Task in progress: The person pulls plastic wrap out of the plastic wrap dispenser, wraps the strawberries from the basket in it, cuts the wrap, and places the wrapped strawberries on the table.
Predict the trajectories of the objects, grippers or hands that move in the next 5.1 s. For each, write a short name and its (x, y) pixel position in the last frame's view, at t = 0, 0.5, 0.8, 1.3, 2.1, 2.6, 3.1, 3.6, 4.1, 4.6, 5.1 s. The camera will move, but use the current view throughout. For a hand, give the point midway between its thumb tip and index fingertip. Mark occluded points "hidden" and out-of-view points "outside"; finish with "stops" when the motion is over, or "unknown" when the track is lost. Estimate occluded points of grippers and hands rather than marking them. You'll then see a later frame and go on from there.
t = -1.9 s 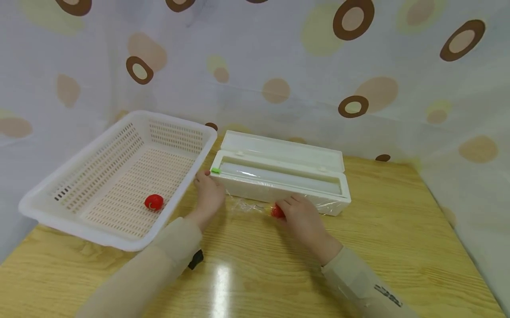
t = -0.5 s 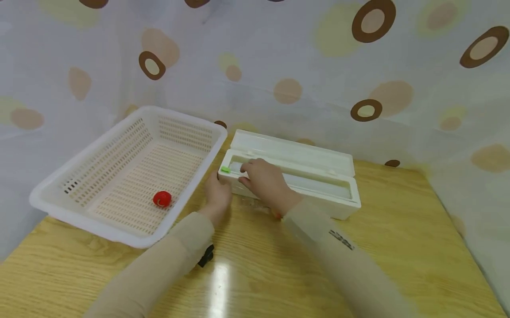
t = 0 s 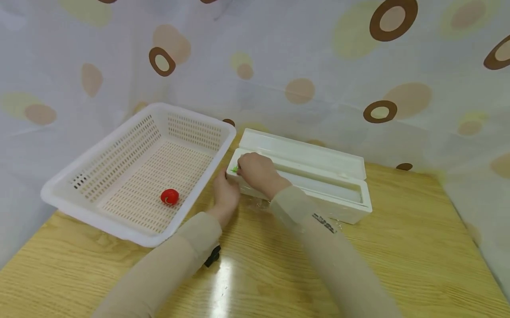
green cutter slider: (235, 170) (239, 171) (250, 175) (256, 175) (287, 184) (295, 186) (304, 188) (322, 193) (333, 196) (348, 200) (356, 203)
right hand: (246, 172) (251, 175) (259, 178) (267, 180) (295, 188) (304, 190) (312, 192) (329, 197) (339, 199) (354, 204) (363, 207)

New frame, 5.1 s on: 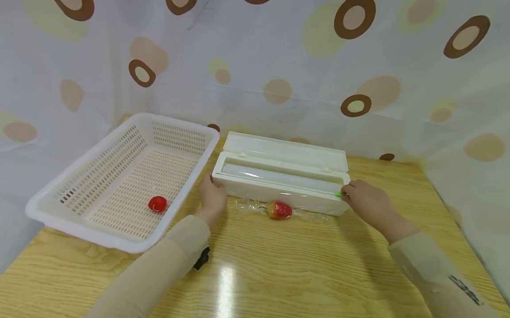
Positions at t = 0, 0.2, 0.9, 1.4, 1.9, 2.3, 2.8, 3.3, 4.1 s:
red and yellow strawberry: (280, 210) (280, 210) (280, 210) (280, 210) (280, 210) (282, 212) (286, 216) (284, 213) (279, 196)
green cutter slider: (339, 194) (341, 195) (348, 196) stops
clear plastic wrap sheet: (265, 206) (265, 206) (265, 206) (265, 206) (268, 206) (269, 209) (275, 216) (277, 211) (275, 191)
left hand: (225, 178) (225, 178) (226, 178) (226, 178) (223, 184) (236, 201) (257, 214) (273, 210) (286, 189)
right hand: (345, 198) (347, 198) (356, 200) (327, 199) (327, 198) (327, 215) (317, 219) (291, 218) (291, 215)

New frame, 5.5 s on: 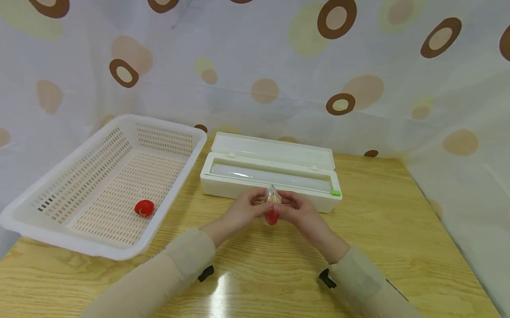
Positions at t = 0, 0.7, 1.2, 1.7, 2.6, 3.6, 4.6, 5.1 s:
red and yellow strawberry: (273, 209) (275, 211) (336, 214) (361, 216) hidden (357, 216) stops
clear plastic wrap sheet: (273, 203) (275, 204) (335, 210) (360, 212) hidden (354, 213) stops
clear plastic wrap sheet: hidden hidden hidden hidden (275, 182) (268, 177) (276, 174) (273, 171)
left hand: (279, 195) (282, 199) (267, 188) (243, 174) (243, 177) (244, 164) (246, 162) (235, 159)
right hand: (280, 197) (279, 202) (339, 203) (366, 207) (325, 190) (300, 179) (319, 178) (323, 172)

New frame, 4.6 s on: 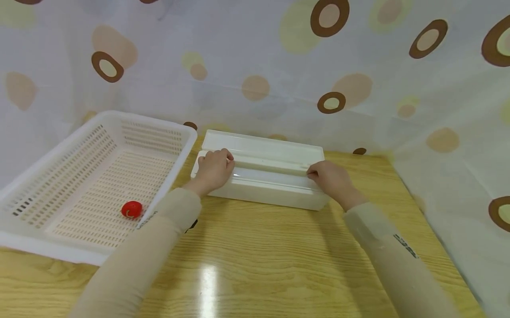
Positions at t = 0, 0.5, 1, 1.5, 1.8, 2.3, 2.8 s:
clear plastic wrap sheet: (269, 173) (266, 169) (266, 168) (266, 162) (267, 161) (269, 158) (270, 153)
left hand: (239, 161) (227, 158) (225, 154) (225, 144) (225, 141) (224, 133) (223, 123)
right hand: (312, 176) (316, 170) (319, 163) (322, 156) (322, 153) (327, 149) (330, 142)

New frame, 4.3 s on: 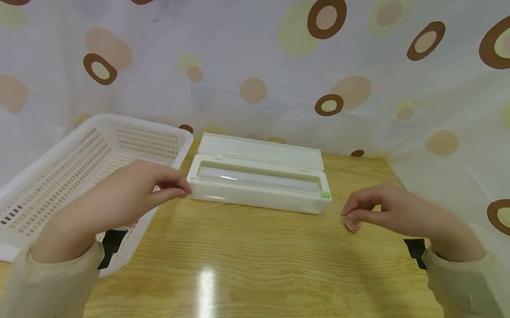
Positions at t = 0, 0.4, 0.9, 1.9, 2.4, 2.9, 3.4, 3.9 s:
clear plastic wrap sheet: (264, 195) (259, 217) (256, 225) (254, 227) (254, 228) (255, 230) stops
left hand: (197, 196) (194, 237) (190, 254) (192, 257) (190, 260) (190, 264) (195, 261) (199, 263)
right hand: (349, 217) (340, 250) (326, 267) (315, 270) (314, 273) (317, 274) (312, 270) (314, 270)

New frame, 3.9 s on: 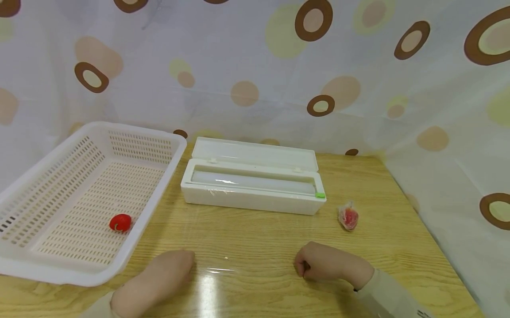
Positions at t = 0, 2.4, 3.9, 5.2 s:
red strawberry: (120, 223) hidden (231, 187) (258, 243)

